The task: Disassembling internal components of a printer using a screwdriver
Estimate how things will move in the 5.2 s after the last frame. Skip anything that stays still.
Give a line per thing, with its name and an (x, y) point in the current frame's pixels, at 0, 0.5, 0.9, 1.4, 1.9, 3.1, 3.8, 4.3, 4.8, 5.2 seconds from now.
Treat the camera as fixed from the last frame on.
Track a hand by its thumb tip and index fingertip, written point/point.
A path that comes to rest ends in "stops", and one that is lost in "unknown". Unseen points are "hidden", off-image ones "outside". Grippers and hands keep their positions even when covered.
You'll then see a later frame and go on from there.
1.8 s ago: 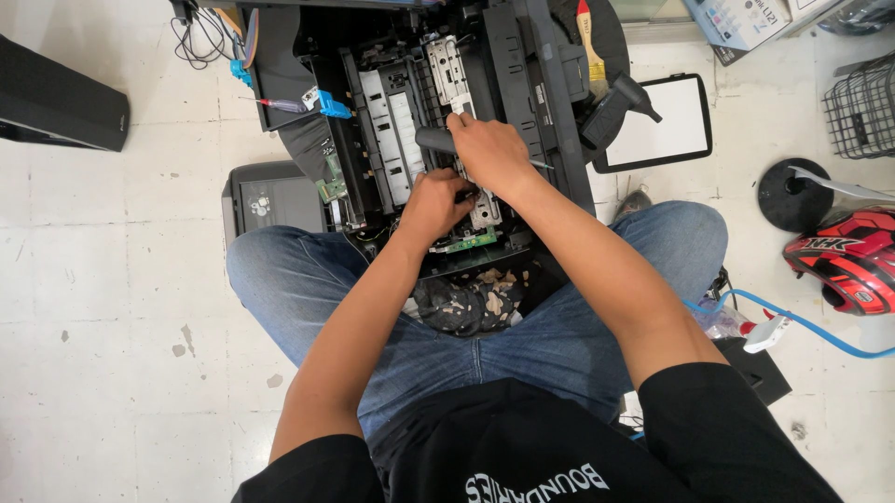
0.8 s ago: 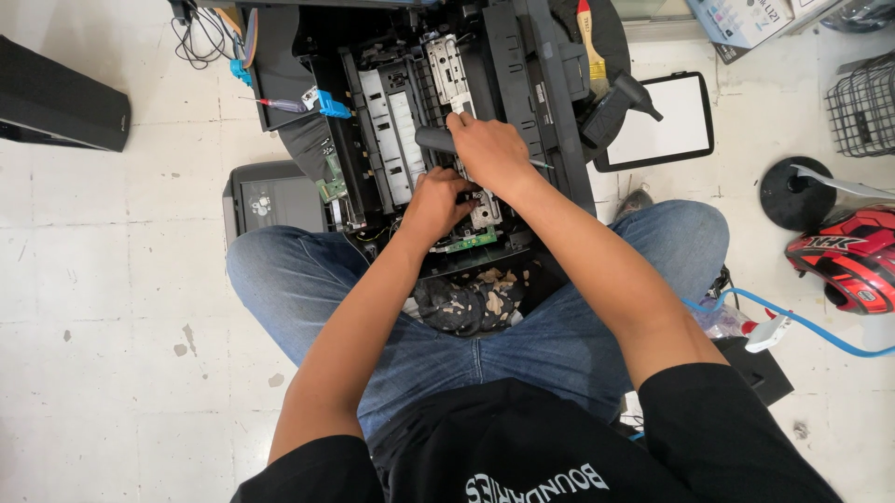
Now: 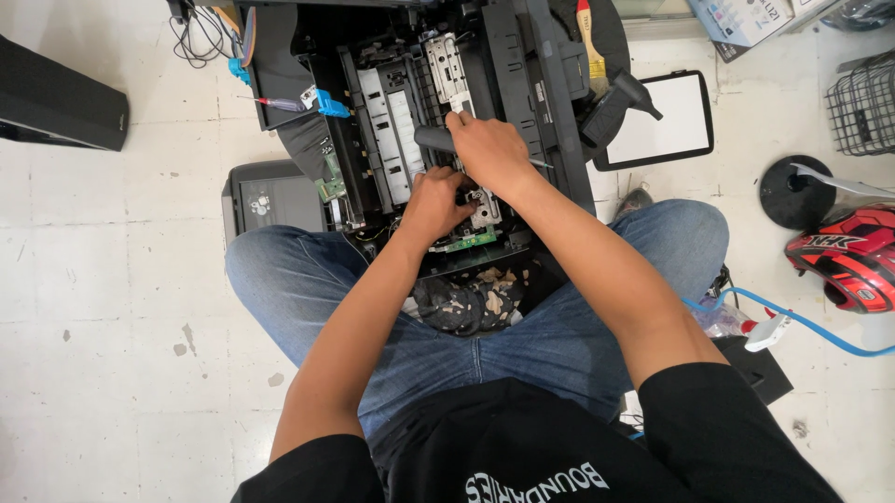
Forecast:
left hand: (476, 206)/(468, 191) (473, 201)/(470, 190) (473, 192)/(468, 183) (470, 199)/(470, 190) (470, 198)/(468, 191) (475, 207)/(473, 194) (472, 206)/(471, 192) (472, 209)/(471, 194) (456, 183)/(454, 171) (440, 186)/(436, 173)

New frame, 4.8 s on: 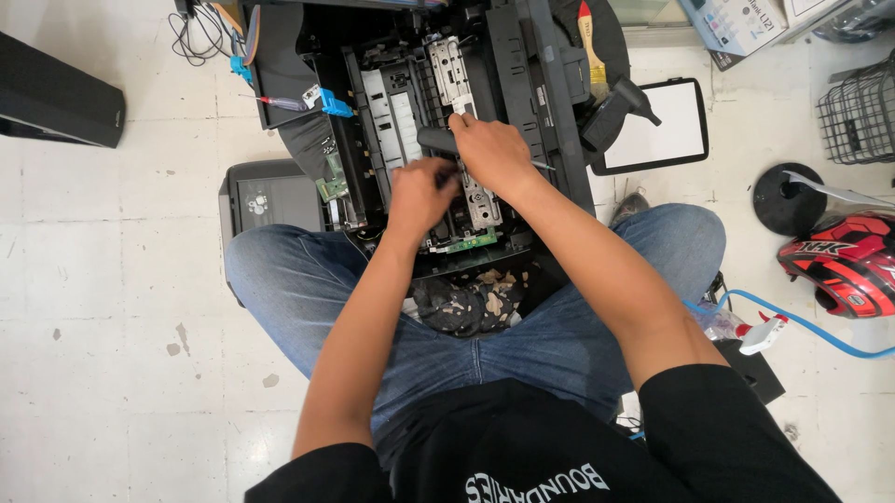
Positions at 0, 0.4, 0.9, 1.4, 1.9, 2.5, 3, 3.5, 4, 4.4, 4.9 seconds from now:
left hand: (457, 184)/(454, 172) (440, 187)/(437, 174) (445, 182)/(442, 178) (473, 200)/(470, 193) (474, 198)/(471, 192) (476, 202)/(469, 191) (479, 206)/(472, 193) (475, 206)/(470, 194) (478, 205)/(472, 194) (475, 208)/(473, 193) (475, 212)/(470, 191)

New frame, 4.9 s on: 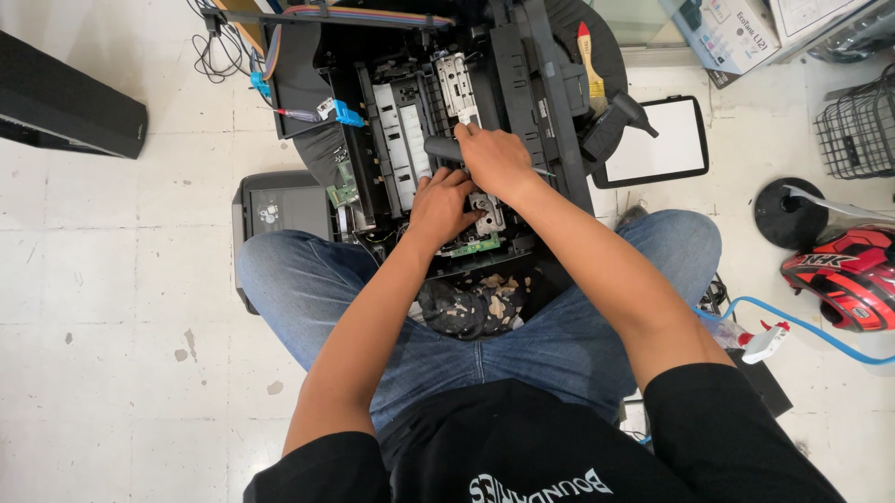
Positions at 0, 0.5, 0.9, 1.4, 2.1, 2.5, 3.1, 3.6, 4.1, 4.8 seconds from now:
black-handled screwdriver: (449, 149) (472, 112) (541, 122) (508, 139) (497, 142) (495, 143) (489, 144) (484, 172) (488, 175) (501, 174)
right hand: (480, 155)/(464, 129) (450, 142)/(477, 119) (566, 117)/(534, 115) (519, 135)/(497, 131) (505, 141)/(485, 135) (504, 143)/(483, 138) (491, 152)/(474, 144) (476, 187)/(480, 136) (485, 186)/(482, 154) (479, 188)/(503, 150)

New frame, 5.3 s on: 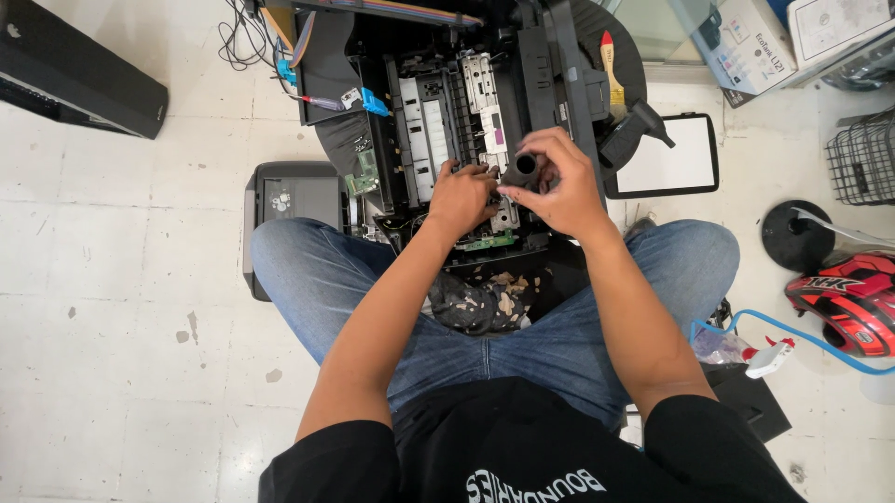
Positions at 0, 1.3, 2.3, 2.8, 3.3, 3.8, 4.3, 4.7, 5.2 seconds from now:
left hand: (496, 209)/(489, 195) (498, 209)/(494, 188) (499, 206)/(494, 188) (497, 206)/(494, 186) (500, 206)/(493, 187) (500, 206)/(494, 186) (497, 206)/(491, 192) (492, 207)/(490, 190) (484, 194)/(484, 166)
right hand: (504, 183)/(518, 149) (517, 187)/(507, 168) (518, 177)/(513, 155) (518, 184)/(532, 159) (509, 186)/(531, 161) (516, 179)/(535, 154) (521, 184)/(523, 160) (518, 180)/(505, 159) (520, 177)/(514, 153)

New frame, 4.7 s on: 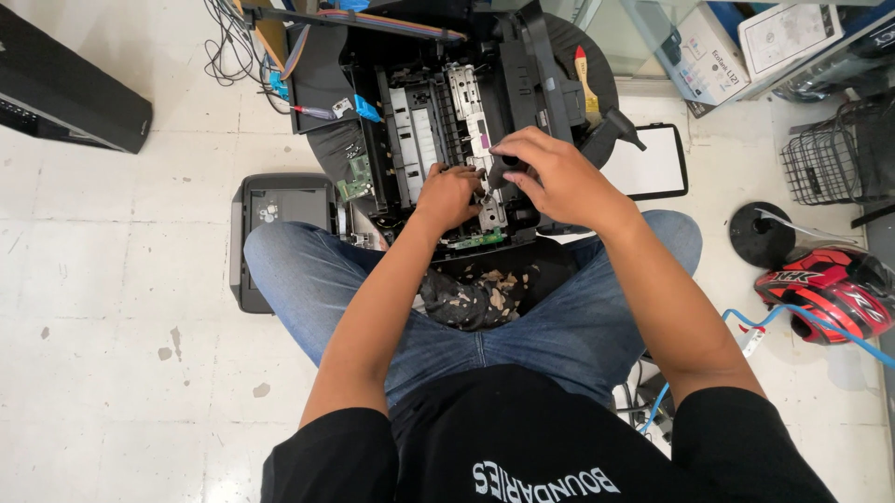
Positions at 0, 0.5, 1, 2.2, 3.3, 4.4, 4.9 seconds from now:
black-handled screwdriver: (502, 169) (508, 166) (505, 170) (583, 151) (590, 152) stops
left hand: (479, 210)/(476, 193) (471, 197)/(470, 171) (473, 199)/(469, 171) (466, 183)/(447, 171) (470, 178)/(454, 168) (498, 172)/(486, 138) (480, 122)/(463, 98)
right hand: (506, 174)/(494, 154) (509, 172)/(503, 149) (499, 182)/(502, 157) (615, 131)/(611, 123) (631, 135)/(618, 139) stops

